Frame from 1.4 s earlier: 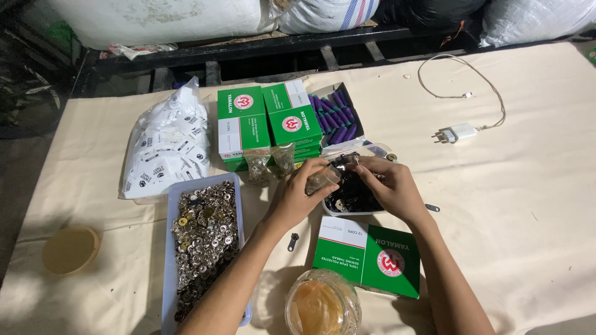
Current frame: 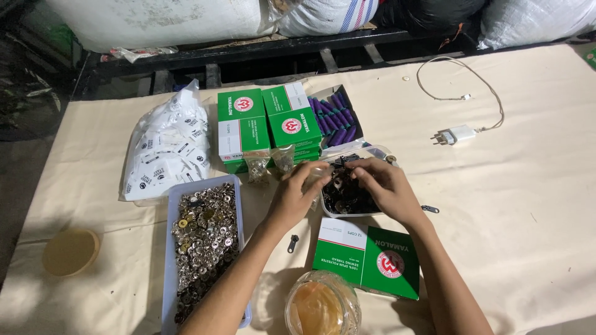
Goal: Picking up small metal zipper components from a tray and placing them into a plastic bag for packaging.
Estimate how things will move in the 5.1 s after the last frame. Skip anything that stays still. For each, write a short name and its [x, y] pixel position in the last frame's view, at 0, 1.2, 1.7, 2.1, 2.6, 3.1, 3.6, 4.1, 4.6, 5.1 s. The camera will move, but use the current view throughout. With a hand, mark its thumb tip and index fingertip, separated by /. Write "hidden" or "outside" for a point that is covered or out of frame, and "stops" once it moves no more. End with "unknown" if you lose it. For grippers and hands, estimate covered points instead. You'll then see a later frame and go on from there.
small clear plastic bag: [316, 178] [295, 164] [303, 173] [304, 174] stops
left hand: [327, 180]/[329, 166] [307, 164]/[303, 163] [322, 170]/[311, 164] [321, 169]/[311, 163] [323, 172]/[313, 163] [322, 174]/[313, 162] [317, 171]/[317, 167] [313, 168]/[315, 165] [319, 170]/[320, 170] [311, 171]/[316, 174]
right hand: [356, 169]/[347, 164] [366, 166]/[367, 162] [358, 173]/[360, 164] [356, 172]/[359, 160] [342, 191]/[360, 163] [351, 185]/[357, 162] [363, 176]/[362, 157] [353, 182]/[355, 167] [357, 171]/[356, 171] [350, 183]/[350, 177]

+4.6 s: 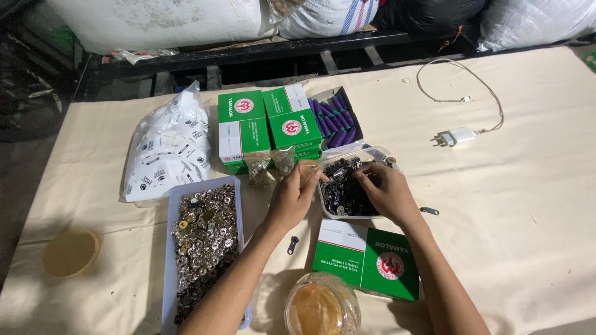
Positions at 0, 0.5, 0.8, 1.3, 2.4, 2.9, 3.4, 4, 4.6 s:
left hand: [319, 171]/[320, 171] [311, 172]/[316, 175] [315, 173]/[316, 173] [316, 170]/[310, 173] [323, 175]/[317, 176] [322, 175]/[316, 174] [317, 171]/[311, 169] [313, 168]/[306, 167] [314, 169]/[308, 164]
right hand: [357, 172]/[356, 172] [351, 184]/[350, 178] [350, 192]/[351, 177] [359, 174]/[355, 166] [354, 183]/[352, 174] [354, 178]/[354, 169] [361, 177]/[357, 168] [346, 189]/[346, 166] [367, 172]/[365, 161]

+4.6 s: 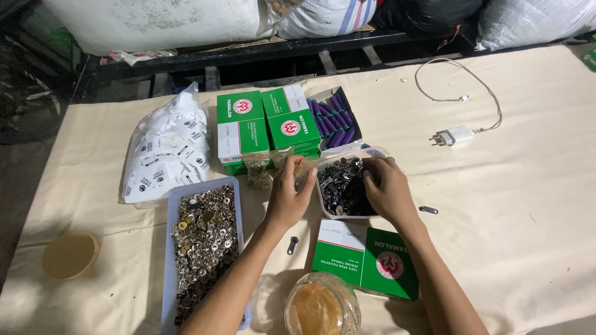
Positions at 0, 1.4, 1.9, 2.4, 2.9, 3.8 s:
right hand: [366, 172]/[364, 161] [352, 209]/[361, 169] [350, 181]/[363, 166] [357, 182]/[357, 165] [360, 185]/[360, 160] [392, 185]/[388, 194]

